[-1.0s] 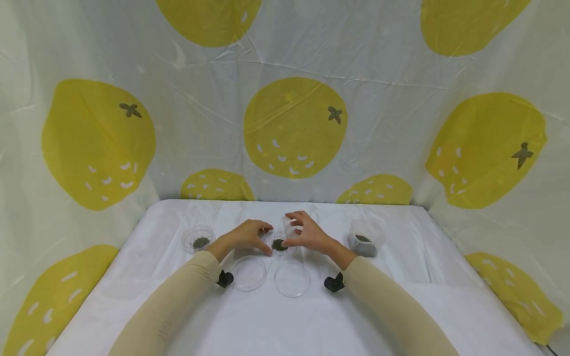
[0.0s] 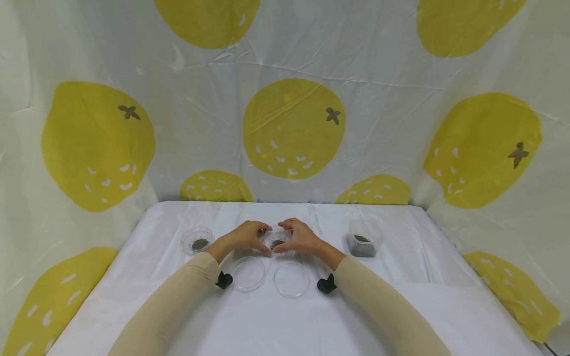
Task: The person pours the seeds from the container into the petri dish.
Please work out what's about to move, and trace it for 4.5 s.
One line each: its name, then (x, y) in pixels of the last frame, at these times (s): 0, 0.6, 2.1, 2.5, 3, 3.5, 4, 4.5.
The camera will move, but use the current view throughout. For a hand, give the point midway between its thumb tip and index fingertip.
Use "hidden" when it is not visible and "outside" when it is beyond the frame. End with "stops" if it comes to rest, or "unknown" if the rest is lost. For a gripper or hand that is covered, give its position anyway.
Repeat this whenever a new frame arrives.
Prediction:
left hand: (277, 243) (276, 243) (275, 244) (275, 238) (269, 229) (259, 236) (247, 250) (242, 264)
right hand: (281, 238) (280, 240) (279, 239) (283, 231) (296, 219) (312, 214) (341, 213) (377, 218)

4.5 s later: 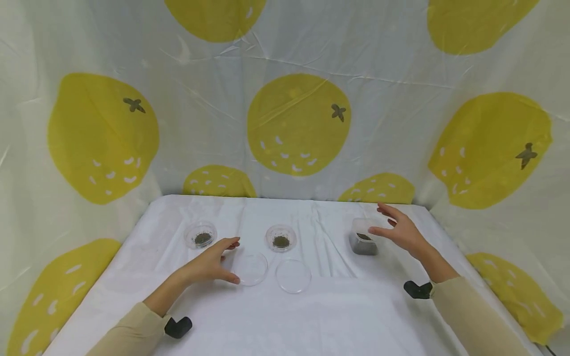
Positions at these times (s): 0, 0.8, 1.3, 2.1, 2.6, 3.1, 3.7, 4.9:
clear square seed container: (365, 236) (366, 238) (366, 238) (364, 237) (356, 232) (348, 229) (328, 227) (287, 233)
left hand: (245, 259) (251, 269) stops
right hand: (381, 217) (379, 236) (376, 237) (373, 236) (363, 233) (355, 231) (334, 228) (294, 234)

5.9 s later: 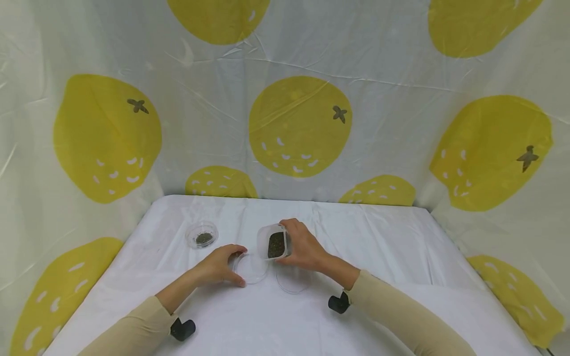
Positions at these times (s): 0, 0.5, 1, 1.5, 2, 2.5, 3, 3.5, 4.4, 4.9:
clear square seed container: (274, 242) (271, 245) (269, 247) (267, 249) stops
right hand: (284, 244) (280, 246) (278, 247) (277, 248) (274, 249) stops

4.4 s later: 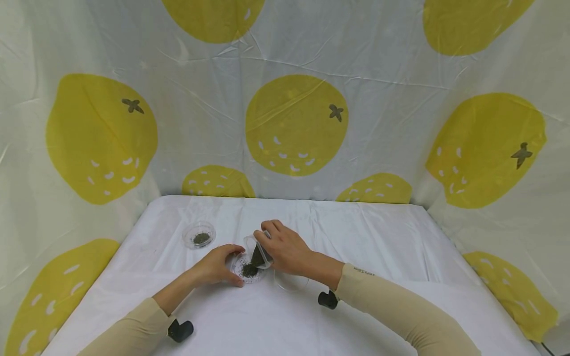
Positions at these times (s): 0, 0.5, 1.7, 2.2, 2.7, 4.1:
clear square seed container: (258, 252) (260, 249) (265, 236) (270, 233) (275, 231) (351, 226)
right hand: (268, 251) (269, 247) (275, 238) (277, 233) (282, 231) (358, 225)

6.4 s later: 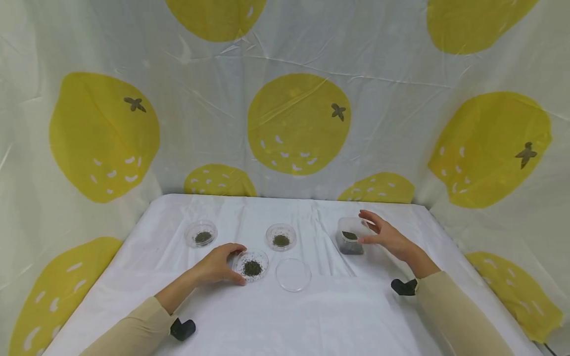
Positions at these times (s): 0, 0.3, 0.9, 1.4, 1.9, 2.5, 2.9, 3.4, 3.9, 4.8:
right hand: (366, 225) (367, 218) (358, 211) (332, 216) (313, 229) (307, 254) (307, 259) (306, 267) (303, 272) (296, 267)

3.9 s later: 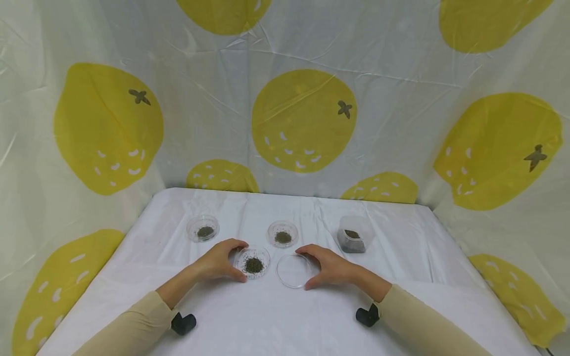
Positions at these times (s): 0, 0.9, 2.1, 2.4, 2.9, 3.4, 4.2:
clear round petri dish lid: (294, 271) (288, 268) (286, 262) (283, 258) (275, 252) (265, 249) (256, 257)
right hand: (305, 271) (298, 265) (294, 256) (290, 251) (280, 247) (271, 247) (261, 255)

